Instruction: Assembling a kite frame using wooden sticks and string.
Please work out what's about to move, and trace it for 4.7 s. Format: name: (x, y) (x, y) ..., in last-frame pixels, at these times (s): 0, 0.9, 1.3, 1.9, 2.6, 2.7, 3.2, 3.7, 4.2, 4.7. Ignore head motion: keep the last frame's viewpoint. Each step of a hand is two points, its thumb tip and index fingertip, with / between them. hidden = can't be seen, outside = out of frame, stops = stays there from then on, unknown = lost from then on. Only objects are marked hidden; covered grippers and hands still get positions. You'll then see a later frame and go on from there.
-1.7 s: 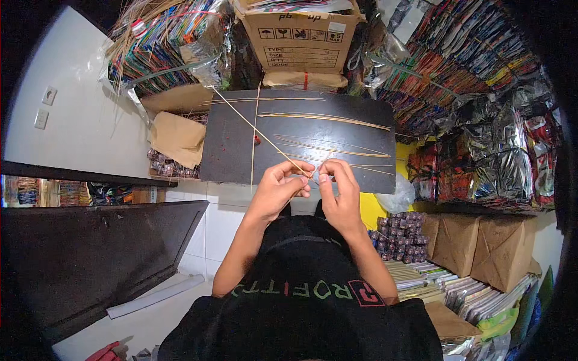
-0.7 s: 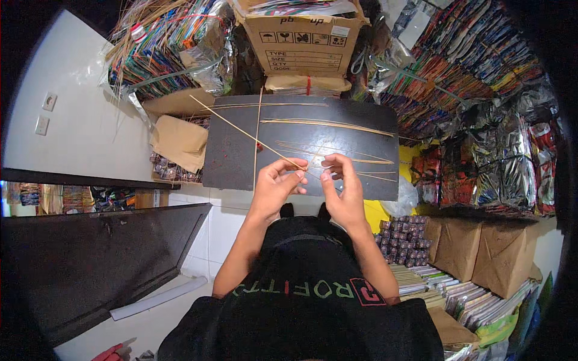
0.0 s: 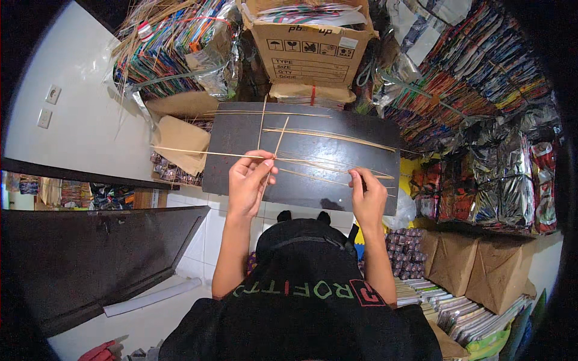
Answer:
cross-shaped bamboo kite frame: (274, 159) (245, 146) (274, 136) (283, 143) (291, 146) (300, 148) (339, 166) (359, 167) (362, 171) (353, 173)
left hand: (269, 162)/(270, 154) (240, 151)/(240, 142) (268, 142)/(267, 133) (277, 147)/(277, 138) (286, 151)/(285, 142) (294, 152)/(294, 143) (310, 160)/(318, 157) (237, 144)/(265, 146) (240, 153)/(270, 153) (240, 169)/(266, 160)
right hand: (351, 175)/(352, 175) (362, 167)/(379, 155) (327, 177)/(331, 161) (409, 155)/(393, 143) (387, 163)/(370, 150) (368, 165)/(354, 154) (348, 167)/(343, 162) (367, 170)/(359, 165) (372, 171)/(363, 168) (362, 173)/(353, 171)

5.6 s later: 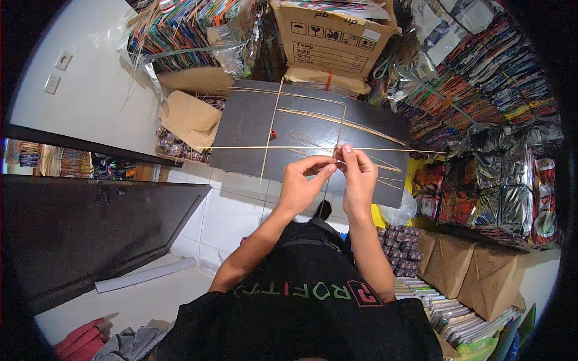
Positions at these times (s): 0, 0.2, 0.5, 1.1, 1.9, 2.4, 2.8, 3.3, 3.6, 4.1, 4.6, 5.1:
cross-shaped bamboo kite frame: (337, 149) (333, 147) (322, 148) (276, 104) (273, 101) (275, 98) stops
left hand: (334, 169)/(334, 162) (326, 164)/(327, 157) (314, 165)/(314, 155) (274, 124)/(274, 118) (266, 178)/(269, 177) (262, 170)/(263, 168) (262, 168)/(260, 168) (266, 168)/(262, 167) (267, 168)/(263, 165) (267, 170)/(260, 166) (266, 170)/(259, 166) (293, 162)/(292, 158)
right hand: (345, 148)/(336, 149) (345, 146)/(336, 145) (336, 146)/(329, 147) (278, 179)/(274, 167) (267, 158)/(265, 158) (272, 162)/(272, 156) (303, 171)/(302, 166) (321, 177)/(320, 172) (323, 178)/(321, 174) (324, 179)/(323, 174) (342, 175)/(343, 172) (356, 180)/(357, 175)

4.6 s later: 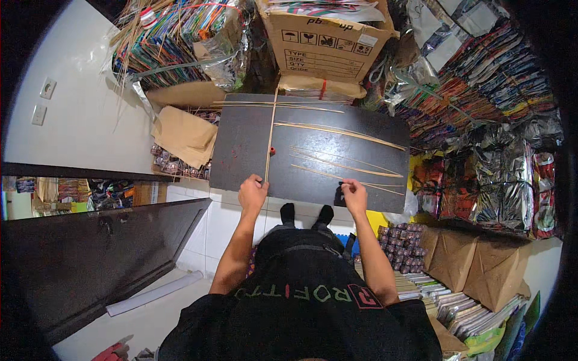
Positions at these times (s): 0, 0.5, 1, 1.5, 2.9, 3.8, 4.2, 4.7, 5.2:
thin bamboo stick: hidden hidden hidden hidden hidden hidden hidden (351, 137) (342, 146)
left hand: (267, 185)/(260, 182) (295, 176)/(293, 172) (274, 153)/(264, 139) (269, 165)/(261, 154) (310, 128)/(311, 127) (311, 128)/(311, 126) (310, 123)/(311, 120) (292, 127)/(282, 127) (273, 141)/(251, 149)
right hand: (345, 184)/(345, 181) (359, 188)/(359, 183) (358, 189)/(357, 183) (361, 173)/(363, 164) (376, 145)/(374, 141) (376, 143)/(374, 141) (381, 139)/(379, 135) (403, 152)/(403, 150) (405, 166)/(404, 163)

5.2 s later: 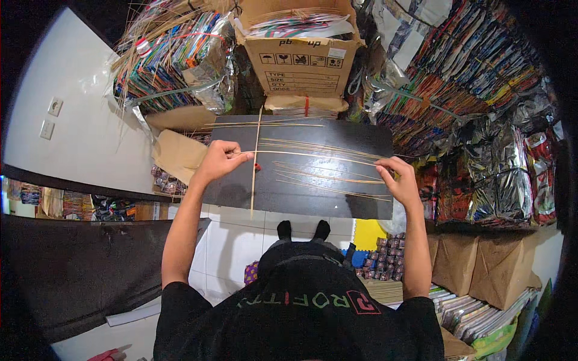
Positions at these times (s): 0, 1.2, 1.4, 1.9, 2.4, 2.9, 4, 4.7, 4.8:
thin bamboo stick: (314, 154) (314, 145) (315, 152) (314, 153) (315, 164) (323, 165) (332, 171) (339, 173) (335, 175)
left hand: (251, 155)/(232, 163) (241, 164)/(236, 173) (237, 168)/(231, 178) (237, 172)/(232, 180) (250, 188)/(246, 193) (252, 190)/(251, 186) (263, 189)/(267, 184) (283, 190)/(288, 184) (281, 189)/(286, 183)
right hand: (381, 168)/(380, 165) (389, 159)/(393, 157) (396, 157)/(399, 155) (401, 156)/(404, 150) (378, 158)/(380, 149) (372, 153)/(369, 147) (376, 165)/(374, 160) (360, 173)/(359, 167) (358, 175)/(357, 168)

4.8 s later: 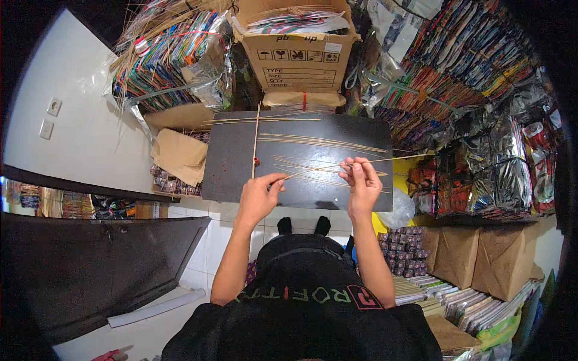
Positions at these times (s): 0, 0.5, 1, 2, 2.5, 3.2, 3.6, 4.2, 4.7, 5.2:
thin bamboo stick: (334, 165) (317, 172) (308, 176) (308, 156) (308, 155) (306, 162) (301, 183) (309, 183) (310, 173) (308, 166)
left hand: (280, 181)/(286, 175) (271, 185)/(281, 175) (262, 184)/(273, 175) (243, 169)/(244, 164) (244, 167)/(242, 177) (241, 171)/(240, 178) (258, 188)/(251, 186) (294, 188)/(294, 183) (270, 177)/(268, 173) (250, 173)/(251, 169)
right hand: (357, 165)/(355, 158) (359, 168)/(355, 166) (357, 178)/(352, 169) (371, 170)/(374, 168) (372, 169)/(371, 179) (373, 171)/(376, 172) (347, 188)/(344, 182) (329, 192)/(326, 187) (347, 180)/(349, 181) (365, 186)/(361, 177)

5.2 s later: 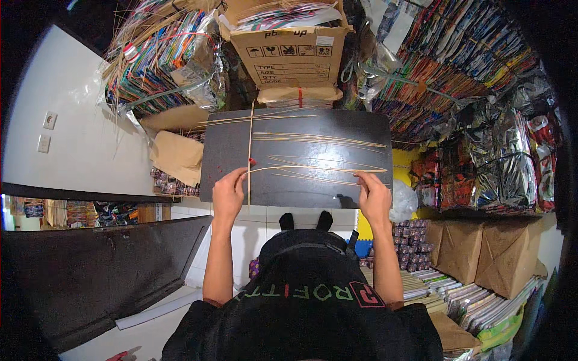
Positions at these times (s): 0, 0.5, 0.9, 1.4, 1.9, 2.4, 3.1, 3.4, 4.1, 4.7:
thin bamboo stick: (303, 166) (305, 187) (311, 188) (367, 192) (393, 190) (394, 189) (391, 193) (391, 194) stops
left hand: (244, 175)/(245, 171) (268, 191)/(276, 184) (282, 184)/(280, 181) (299, 173)/(300, 163) (331, 190)/(332, 188) (332, 186)/(333, 184) (329, 183)/(331, 179) (331, 185)/(332, 181) (333, 189)/(335, 186) (333, 191)/(333, 190)
right hand: (362, 185)/(358, 175) (340, 193)/(337, 186) (340, 199)/(334, 192) (374, 200)/(371, 194) (401, 202)/(401, 197) (401, 200)/(400, 194) (395, 200)/(393, 195) (394, 201)/(392, 195) stops

